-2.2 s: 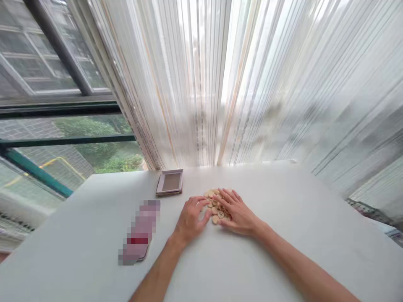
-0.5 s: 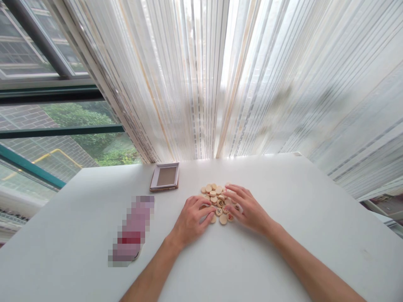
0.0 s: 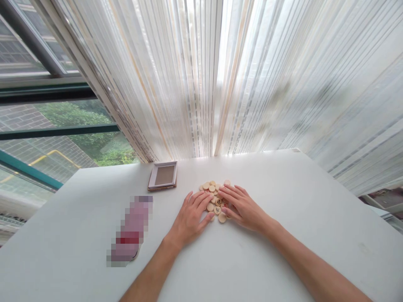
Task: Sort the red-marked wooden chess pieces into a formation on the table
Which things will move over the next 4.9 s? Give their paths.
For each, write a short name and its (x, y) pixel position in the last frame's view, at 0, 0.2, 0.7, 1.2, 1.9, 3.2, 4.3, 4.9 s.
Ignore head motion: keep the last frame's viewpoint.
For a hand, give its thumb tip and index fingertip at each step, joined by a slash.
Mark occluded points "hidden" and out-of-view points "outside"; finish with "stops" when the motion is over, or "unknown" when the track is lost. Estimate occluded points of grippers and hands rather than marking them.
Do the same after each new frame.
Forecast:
left hand: (212, 213)/(216, 196) (212, 214)/(215, 198) (213, 209)/(214, 189) (212, 208)/(212, 189) (203, 200)/(200, 185) (211, 214)/(215, 202) (215, 221)/(216, 197) (216, 227)/(216, 197)
right hand: (225, 208)/(218, 193) (224, 209)/(217, 194) (224, 205)/(218, 187) (221, 207)/(215, 188) (219, 221)/(212, 196) (226, 210)/(221, 202) (216, 194)/(209, 185) (246, 177)/(237, 173)

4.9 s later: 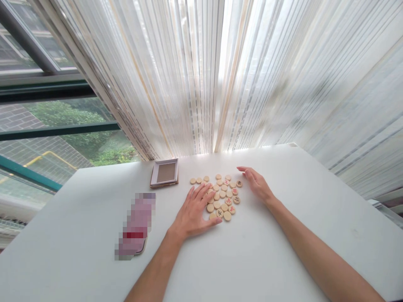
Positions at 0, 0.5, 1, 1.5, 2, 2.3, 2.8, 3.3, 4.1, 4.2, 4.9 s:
pile of round wooden chess pieces: (220, 195) (219, 197) (218, 199) (223, 198) (220, 195) (216, 193) (213, 181) (212, 177) stops
left hand: (219, 220)/(218, 192) (215, 207)/(211, 186) (219, 217)/(213, 188) (220, 214)/(214, 180) (216, 212)/(212, 178) (216, 205)/(211, 174) (214, 188)/(210, 167) (213, 183)/(211, 165) (213, 186)/(212, 165) (213, 187)/(211, 166) (209, 175)/(210, 171)
right hand: (247, 172)/(237, 168) (233, 219)/(226, 180) (223, 214)/(220, 180) (229, 216)/(224, 179) (225, 213)/(221, 177) (220, 202)/(215, 173) (215, 188)/(211, 166) (214, 185)/(210, 165) (214, 184)/(210, 165) (215, 184)/(210, 166) (232, 176)/(231, 173)

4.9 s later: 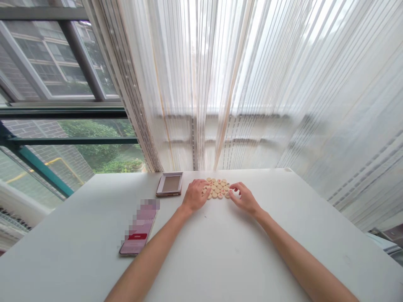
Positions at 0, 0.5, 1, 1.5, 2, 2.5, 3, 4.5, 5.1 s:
black-marked wooden chess piece: hidden hidden hidden (227, 193) (227, 194) (227, 197) (228, 197) (213, 222) (212, 223)
left hand: (209, 188)/(210, 185) (199, 203)/(202, 198) (198, 205)/(200, 198) (201, 210)/(203, 201) (206, 213)/(208, 212) (204, 210)/(206, 214) (203, 210)/(205, 213) (212, 225)/(212, 219) (213, 226)/(215, 221)
right hand: (230, 191)/(229, 189) (230, 198)/(227, 196) (231, 197)/(227, 194) (232, 197)/(227, 194) (231, 199)/(225, 197) (233, 198)/(228, 194) (230, 207)/(224, 197) (220, 222)/(215, 221) (219, 224)/(216, 222)

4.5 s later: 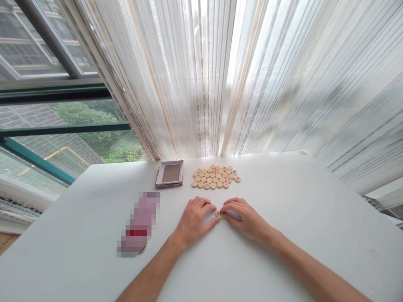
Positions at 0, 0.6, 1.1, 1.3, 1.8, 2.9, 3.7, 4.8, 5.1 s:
left hand: (218, 218)/(217, 211) (219, 219)/(221, 213) (222, 220)/(222, 210) (222, 220)/(223, 209) (220, 218)/(221, 211) (220, 218)/(221, 213) (219, 217)/(221, 215) (221, 217)/(219, 212) (223, 223)/(219, 219)
right hand: (226, 215)/(221, 213) (226, 217)/(222, 215) (226, 216)/(223, 213) (226, 219)/(223, 213) (225, 219)/(224, 214) (226, 217)/(222, 214) (225, 216)/(226, 215) (226, 218)/(219, 208) (223, 224)/(217, 218)

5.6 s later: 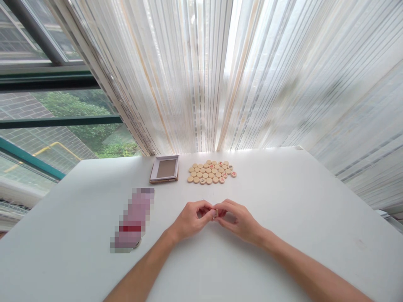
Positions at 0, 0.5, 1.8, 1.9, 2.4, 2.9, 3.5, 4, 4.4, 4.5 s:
black-marked wooden chess piece: (215, 215) (215, 210) (216, 209) (216, 209) (217, 208) (215, 208) (215, 208) (217, 209) (234, 200) (237, 201)
left hand: (216, 211)/(217, 213) (214, 212)/(219, 209) (216, 215)/(217, 209) (216, 215)/(218, 209) (215, 213)/(215, 205) (216, 211)/(214, 208) (213, 210)/(214, 205) (216, 216)/(217, 207) (209, 204)/(210, 204) (208, 206)/(210, 206)
right hand: (218, 219)/(213, 212) (219, 216)/(213, 210) (219, 212)/(218, 210) (218, 211)/(218, 210) (221, 210)/(214, 204) (219, 215)/(215, 210) (221, 211)/(215, 206) (219, 212)/(216, 207) (232, 202)/(232, 200) (235, 202)/(236, 202)

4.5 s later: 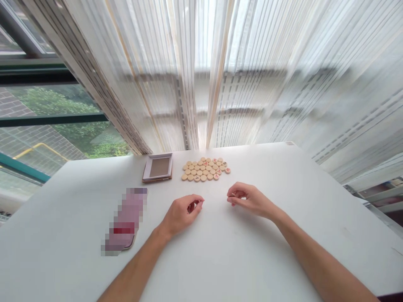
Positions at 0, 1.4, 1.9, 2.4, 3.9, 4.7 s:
red-marked wooden chess piece: (227, 170) (227, 170) (227, 170) (227, 170) (228, 172) (215, 190)
right hand: (229, 198)/(230, 198) (237, 194)/(235, 191) (237, 196)/(234, 193) (237, 196)/(232, 193) (233, 175)/(227, 169) (218, 192)/(215, 190)

